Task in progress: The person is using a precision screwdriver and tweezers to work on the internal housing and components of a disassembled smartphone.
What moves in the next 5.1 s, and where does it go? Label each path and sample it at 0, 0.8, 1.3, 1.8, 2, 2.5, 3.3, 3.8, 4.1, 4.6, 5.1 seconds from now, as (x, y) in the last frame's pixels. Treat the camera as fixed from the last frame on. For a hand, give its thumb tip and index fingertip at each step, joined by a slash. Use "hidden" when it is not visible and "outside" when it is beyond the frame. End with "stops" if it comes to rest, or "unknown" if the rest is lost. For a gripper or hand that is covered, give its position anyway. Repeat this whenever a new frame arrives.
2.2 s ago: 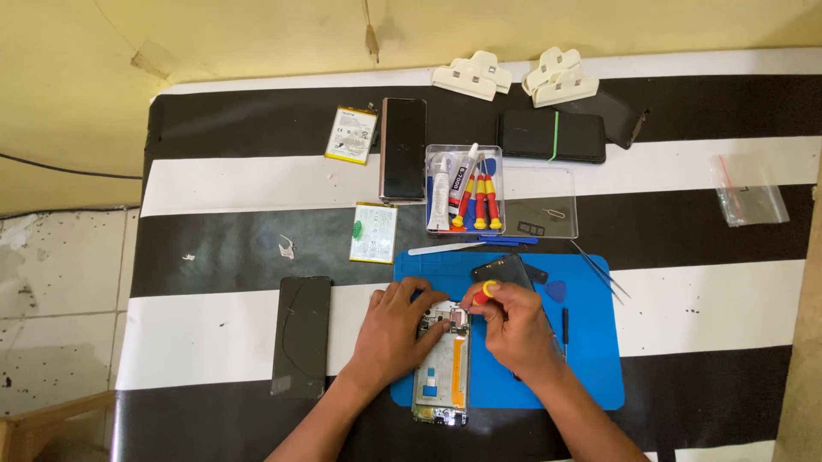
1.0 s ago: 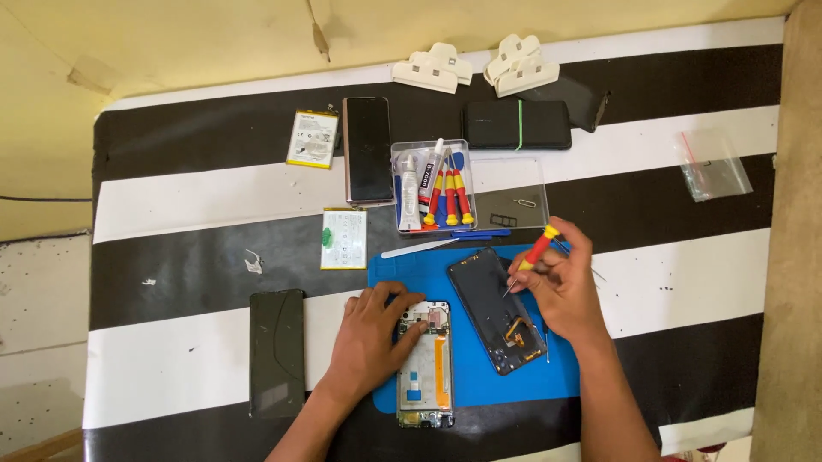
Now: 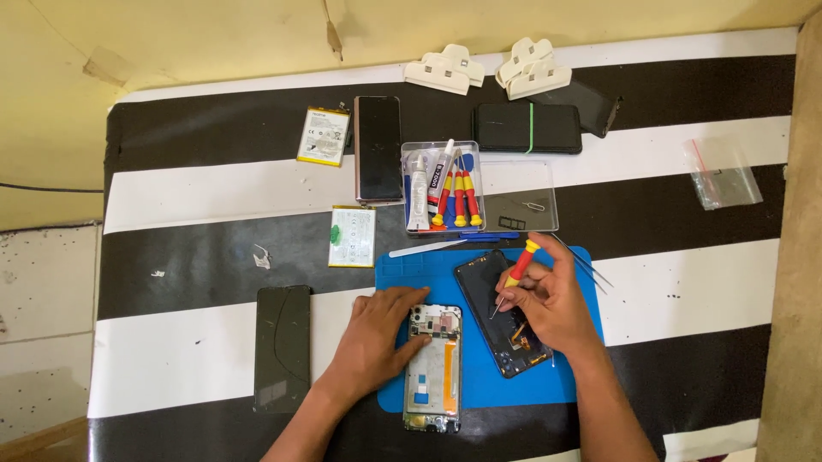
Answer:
red and yellow precision screwdriver: (519, 268) (462, 266) (457, 264) (456, 264) (456, 263) (461, 261) (458, 265) (452, 273) (434, 298) (423, 305) (429, 302)
left hand: (428, 339)/(426, 291) (413, 322)/(413, 309) (403, 317)/(413, 308) (404, 317)/(414, 308) (406, 317)/(413, 308) (401, 319)/(423, 314) (394, 319)/(421, 317) stops
right hand: (507, 292)/(527, 237) (443, 291)/(474, 231) (436, 289)/(469, 232) (435, 286)/(468, 231) (435, 286)/(468, 231) (437, 285)/(472, 230) (435, 290)/(469, 234) (438, 298)/(462, 248) (425, 322)/(434, 278) (426, 318)/(415, 295) (424, 319)/(429, 291)

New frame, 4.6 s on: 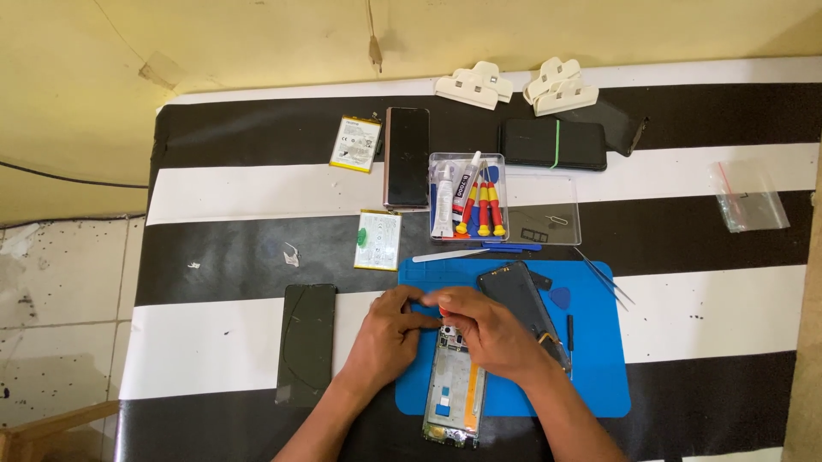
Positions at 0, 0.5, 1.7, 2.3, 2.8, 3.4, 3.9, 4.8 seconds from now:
red and yellow precision screwdriver: (446, 309) (452, 306) (444, 311) (447, 301) (451, 301) (458, 293) (451, 302) (447, 300)
right hand: (447, 322)/(439, 298) (445, 323)/(453, 295) (447, 315)/(435, 299) (449, 319)/(447, 288) (451, 314)/(452, 289) (454, 310)/(452, 276) (441, 319)/(451, 293) (448, 315)/(451, 291)

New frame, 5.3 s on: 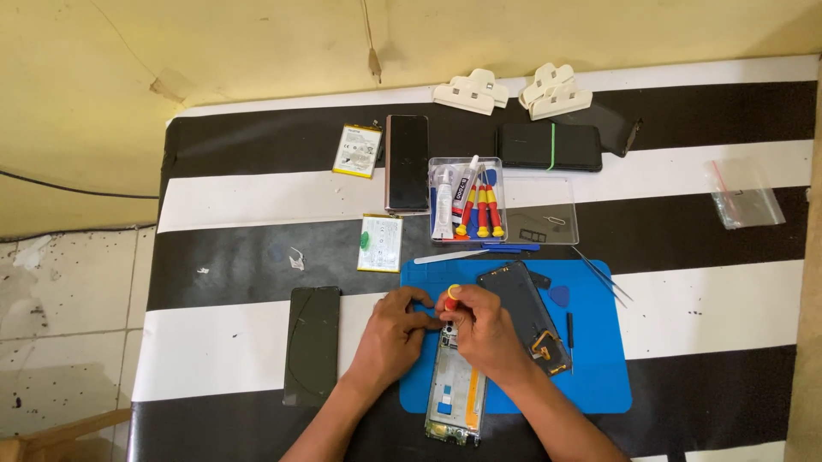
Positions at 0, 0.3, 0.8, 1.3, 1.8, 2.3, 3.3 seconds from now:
red and yellow precision screwdriver: (451, 302) (462, 294) (590, 297) (584, 294) (579, 293) (582, 292) (480, 255)
opened smartphone chassis with orange flex cable: (456, 381) (459, 380) (456, 363) (453, 348) stops
left hand: (419, 322)/(440, 324) (435, 325)/(445, 307) (447, 331)/(441, 296) (442, 319)/(433, 287) (440, 319)/(433, 289) (440, 318)/(433, 288) (432, 316)/(430, 299)
right hand: (450, 309)/(453, 294) (461, 313)/(462, 281) (571, 314)/(610, 276) (565, 311)/(606, 271) (560, 312)/(598, 271) (562, 311)/(602, 270) (463, 275)/(495, 229)

